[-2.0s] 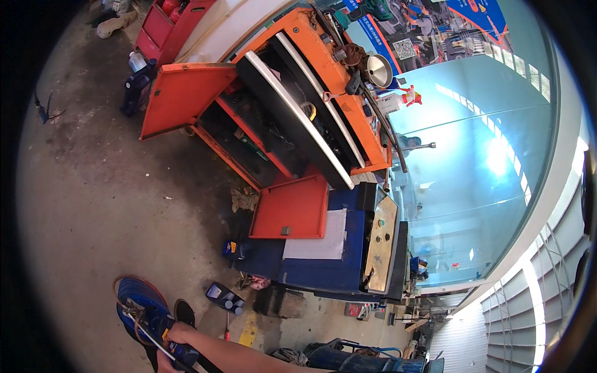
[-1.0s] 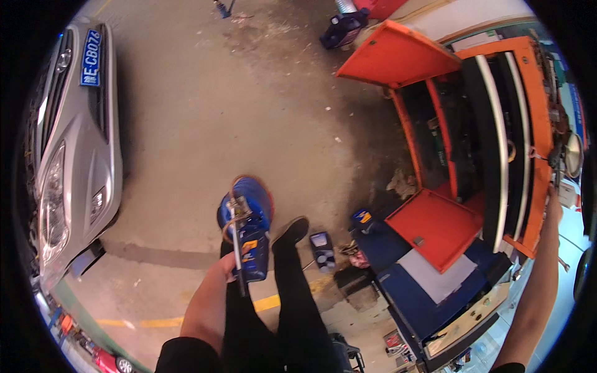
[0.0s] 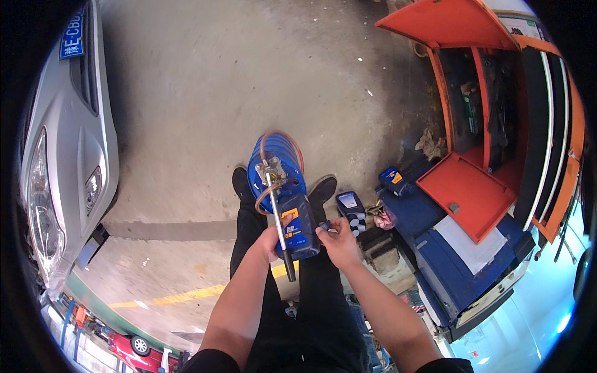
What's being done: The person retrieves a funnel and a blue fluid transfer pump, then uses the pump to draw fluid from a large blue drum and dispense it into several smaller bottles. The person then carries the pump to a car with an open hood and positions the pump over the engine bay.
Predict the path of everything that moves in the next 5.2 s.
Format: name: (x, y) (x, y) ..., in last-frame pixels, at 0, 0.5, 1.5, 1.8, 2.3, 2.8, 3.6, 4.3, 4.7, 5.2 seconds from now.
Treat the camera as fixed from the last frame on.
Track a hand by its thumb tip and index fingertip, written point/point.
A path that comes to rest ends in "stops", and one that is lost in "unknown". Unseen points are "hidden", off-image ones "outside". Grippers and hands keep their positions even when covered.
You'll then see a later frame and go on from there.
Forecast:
blue drum fluid pump with lever and hose: (275, 170) (275, 170) (275, 170) (275, 170) (275, 170) (275, 170) (275, 170) (275, 170) (277, 170) (224, 156)
dark blue oil bottle with orange label: (297, 227) (298, 229) (289, 236) (288, 232) (302, 226) (314, 236) (333, 241) (362, 194) (358, 203) (358, 203)
small dark bottle cap: (326, 226) (325, 228) (311, 209) (299, 208) (327, 220) (339, 238) (357, 249) hidden hidden hidden
left hand: (292, 215)/(301, 223) (295, 219)/(302, 226) (291, 244)/(283, 235) (292, 246)/(284, 234) (294, 244)/(288, 226) (307, 248)/(305, 230) (317, 248)/(328, 231) (280, 240)/(301, 242) (289, 222)/(290, 235) (198, 224)/(202, 239)
right hand: (317, 229)/(329, 224) (314, 232)/(327, 225) (309, 220)/(309, 201) (302, 221)/(296, 203) (319, 210)/(336, 232) (338, 238)/(346, 233) (352, 247)/(359, 251) (360, 210)/(375, 206) (346, 239)/(351, 231) (376, 262)/(377, 261)

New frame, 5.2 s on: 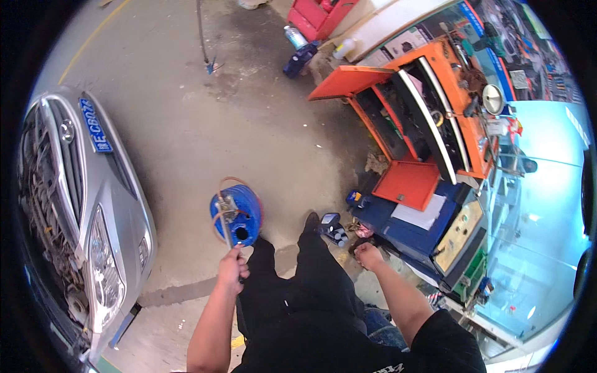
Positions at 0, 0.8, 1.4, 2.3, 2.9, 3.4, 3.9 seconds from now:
blue drum fluid pump with lever and hose: (236, 214) (158, 188) (43, 133) hidden (30, 150) hidden hidden
left hand: (236, 245)/(240, 252) (128, 216)/(125, 228) unknown
right hand: (353, 254)/(355, 254) (362, 219)/(361, 217) (213, 74)/(217, 74) (61, 72)/(64, 72) unknown

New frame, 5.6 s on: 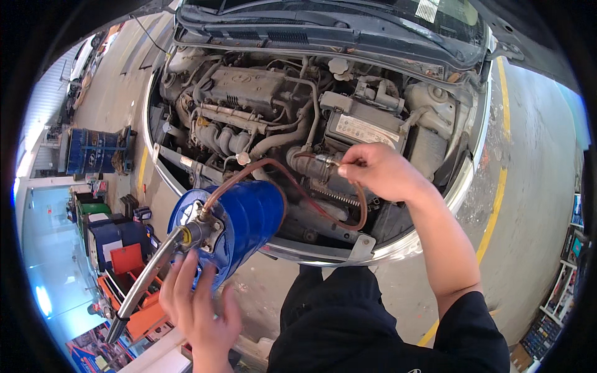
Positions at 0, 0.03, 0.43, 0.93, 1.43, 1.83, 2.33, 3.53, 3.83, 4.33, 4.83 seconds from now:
blue drum fluid pump with lever and hose: (229, 226) (231, 225) (206, 230) (223, 235) (227, 237) (228, 240) (232, 244) (224, 226) (224, 229) (225, 214) (223, 212)
left hand: (213, 290)/(197, 269) (227, 272)/(214, 249) (267, 176)/(265, 173) (284, 232)/(278, 213) (287, 243)/(282, 220) (288, 245)/(283, 220) (297, 247)/(290, 219) (128, 326)/(98, 318) (134, 320)/(127, 315) (164, 297)/(160, 294) (171, 295)/(165, 290)
right hand: (338, 171)/(343, 169) (343, 168)/(348, 167) (300, 164)/(309, 164) (298, 168)/(294, 167) (295, 165)/(291, 164) (295, 158)/(293, 155) (282, 175)/(281, 174) (360, 158)/(354, 154) (362, 214)/(357, 211) (361, 253)/(359, 243) (367, 259)/(367, 252)

